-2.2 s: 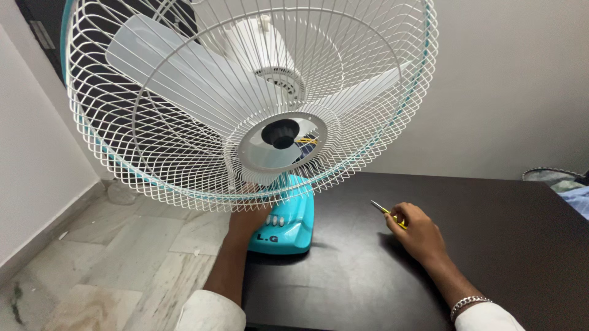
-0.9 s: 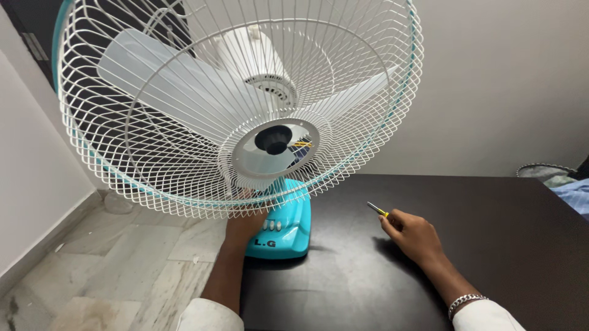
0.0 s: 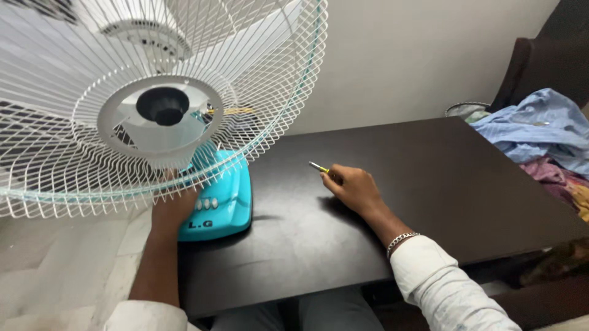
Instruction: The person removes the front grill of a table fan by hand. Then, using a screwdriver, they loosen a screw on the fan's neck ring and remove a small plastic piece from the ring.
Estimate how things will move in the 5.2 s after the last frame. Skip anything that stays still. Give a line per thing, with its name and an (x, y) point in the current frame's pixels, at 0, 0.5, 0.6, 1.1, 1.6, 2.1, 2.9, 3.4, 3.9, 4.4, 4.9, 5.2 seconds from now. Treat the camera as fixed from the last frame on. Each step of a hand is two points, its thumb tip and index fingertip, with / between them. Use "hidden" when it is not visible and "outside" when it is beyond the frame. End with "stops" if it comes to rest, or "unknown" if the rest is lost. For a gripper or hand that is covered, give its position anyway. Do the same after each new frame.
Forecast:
yellow-handled screwdriver: (325, 171) (332, 168) (334, 168) (335, 169) (334, 169) (337, 167) (330, 171) (330, 172) (333, 172) (335, 170) stops
left hand: (200, 187)/(195, 176) (206, 181)/(194, 168) (208, 179)/(195, 164) (210, 177)/(196, 162) (211, 180)/(200, 167) (214, 180)/(203, 167) (206, 181)/(199, 173) (208, 181)/(202, 172) (210, 181)/(200, 170) (211, 180)/(200, 167) (211, 180)/(198, 167) (194, 173)/(183, 166)

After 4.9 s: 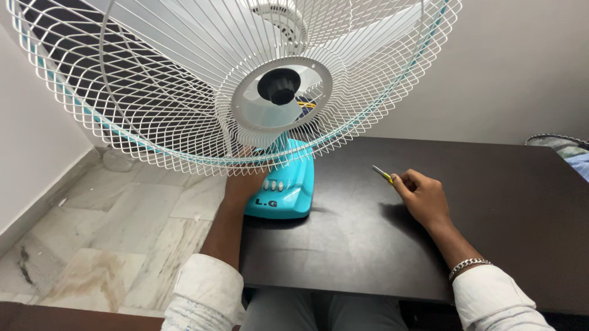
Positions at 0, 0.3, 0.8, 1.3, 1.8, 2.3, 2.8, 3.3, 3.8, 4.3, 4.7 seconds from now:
yellow-handled screwdriver: (390, 179) (392, 180) (393, 183) (406, 204) stops
white wire front fan grill: (262, 75) (262, 75) (262, 75) (262, 75) (276, 49) (264, 55) (270, 73) (273, 88) (273, 93) (270, 94) (276, 75)
teal plastic ring: (235, 57) (235, 57) (235, 57) (235, 57) (288, 32) (277, 33) (280, 48) (280, 61) (281, 63) (283, 58) (285, 47)
left hand: (271, 164)/(262, 149) (258, 154)/(249, 146) (176, 155)/(187, 148) (66, 153)/(76, 125) (78, 146)/(96, 125) (79, 161)/(88, 122) (93, 150)/(107, 130) (94, 160)/(108, 138) (83, 163)/(106, 144) (25, 144)/(49, 118) outside
right hand: (393, 177)/(400, 186) (395, 177)/(401, 186) (398, 175)/(404, 180) (422, 128)/(419, 114) (425, 105)/(412, 98) (432, 112)/(409, 98) (427, 116)/(404, 109) (426, 115)/(405, 108) (429, 119)/(408, 117) (455, 112)/(441, 95) outside

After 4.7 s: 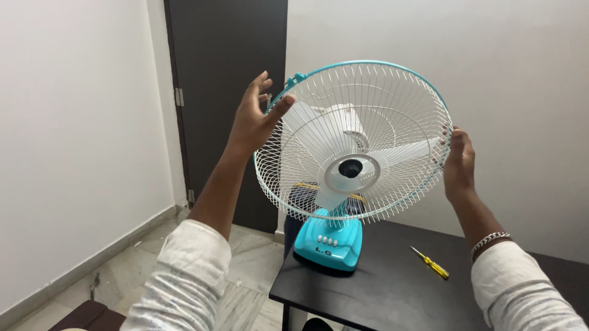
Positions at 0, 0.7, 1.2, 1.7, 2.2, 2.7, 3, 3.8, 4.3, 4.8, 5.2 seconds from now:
left hand: (290, 100)/(262, 75) (323, 111)/(294, 81) (321, 105)/(292, 77) (331, 104)/(299, 74) (331, 106)/(299, 78) (271, 141)/(245, 122) (286, 210)/(271, 193) (292, 207)/(271, 197) (296, 208)/(273, 200) (270, 190)/(256, 175) (271, 177)/(254, 164)
right hand: (458, 135)/(447, 129) (455, 130)/(454, 136) (449, 134)/(449, 127) (447, 134)/(447, 133) (446, 137)/(446, 135) (451, 171)/(444, 172) (413, 203)/(407, 195) (395, 206)/(400, 204) (395, 199)/(403, 203) (418, 197)/(416, 195) (418, 190)/(426, 186)

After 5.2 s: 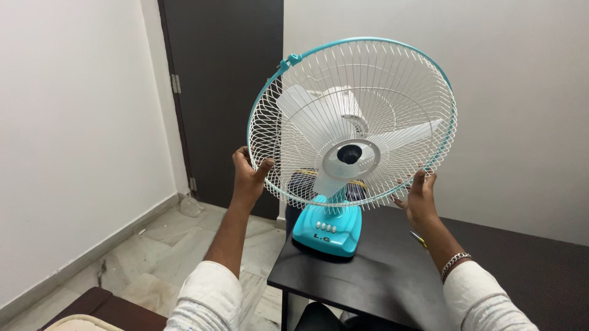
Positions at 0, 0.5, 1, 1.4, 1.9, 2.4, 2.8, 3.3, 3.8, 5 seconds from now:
white wire front fan grill: (352, 131) (356, 130) (354, 132) (359, 132) (345, 148) (352, 153) (352, 165) (387, 186) (463, 243) outside
teal plastic ring: (351, 121) (354, 120) (354, 121) (360, 121) (346, 144) (353, 154) (353, 160) (391, 184) (430, 277) (473, 264)
left hand: (269, 163)/(252, 150) (278, 162)/(256, 150) (300, 97)/(268, 57) (332, 91)/(302, 56) (321, 80)/(309, 75) (316, 98)/(299, 77) (302, 118)/(272, 85) (331, 167)/(310, 148) (441, 272)/(422, 223) (415, 194)/(397, 178)
right hand: (422, 173)/(431, 169) (425, 171)/(430, 166) (424, 172)/(426, 167) (426, 172)/(425, 168) (418, 172)/(429, 169) (432, 177)/(436, 167) (451, 177)/(440, 173) (534, 220)/(488, 188) (561, 238)/(526, 229) outside

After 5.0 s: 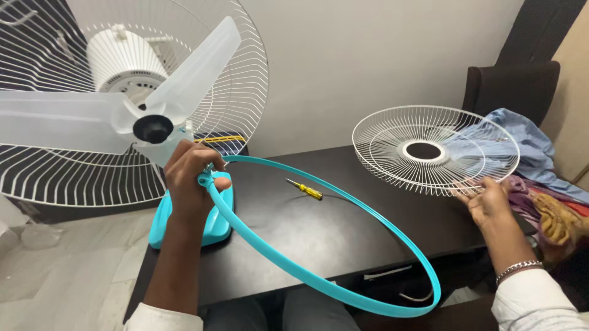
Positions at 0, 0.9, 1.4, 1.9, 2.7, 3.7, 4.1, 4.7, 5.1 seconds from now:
yellow-handled screwdriver: (306, 189) (306, 189) (306, 189) (306, 189) (306, 189) (319, 175) (339, 214) (327, 202) (329, 200)
white wire front fan grill: (433, 150) (418, 153) (416, 148) stops
teal plastic ring: (322, 234) (324, 231) (314, 234) (314, 237) (313, 217) (283, 203) (278, 180) (277, 161) (277, 157)
left hand: (235, 182)/(217, 162) (239, 181)/(223, 169) (228, 184)/(214, 173) (237, 180)/(220, 176) (217, 214)/(235, 199) (240, 261)/(238, 243) (291, 233)/(291, 216) (306, 202)/(305, 191) (305, 197)/(304, 188)
right hand: (480, 180)/(493, 168) (425, 197)/(422, 191) (427, 189)/(426, 185) (409, 196)/(412, 184) (361, 177)/(363, 170) (324, 187)/(322, 181) (343, 225)/(339, 210) (326, 209)/(321, 197) (326, 203)/(320, 193)

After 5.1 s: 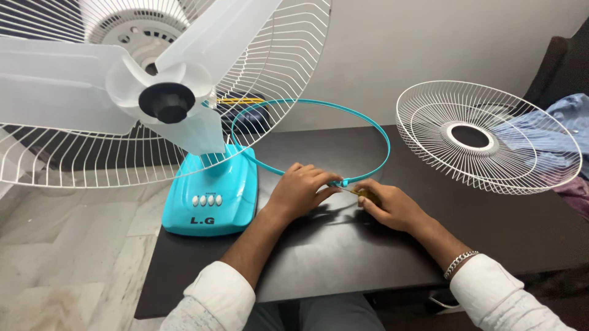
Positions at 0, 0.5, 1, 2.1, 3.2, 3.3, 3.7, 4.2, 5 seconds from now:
yellow-handled screwdriver: (362, 194) (363, 200) (365, 202) (364, 209) (359, 204) (360, 202) (367, 188) (367, 175) (355, 201)
teal plastic ring: (310, 142) (309, 147) (308, 148) (317, 153) (327, 152) (327, 152) (324, 143) (325, 140) (323, 155)
left hand: (339, 192)/(338, 181) (339, 198)/(336, 187) (336, 198)/(334, 187) (335, 205)/(334, 190) (334, 205)/(333, 191) (334, 204)/(333, 191) (333, 184)/(328, 172) (326, 182)/(322, 169) (328, 205)/(325, 190)
right hand: (361, 200)/(355, 188) (366, 204)/(364, 196) (365, 204)/(361, 192) (364, 211)/(357, 196) (369, 199)/(358, 194) (369, 197)/(359, 195) (371, 190)/(362, 184) (369, 177)/(365, 168) (359, 199)/(350, 187)

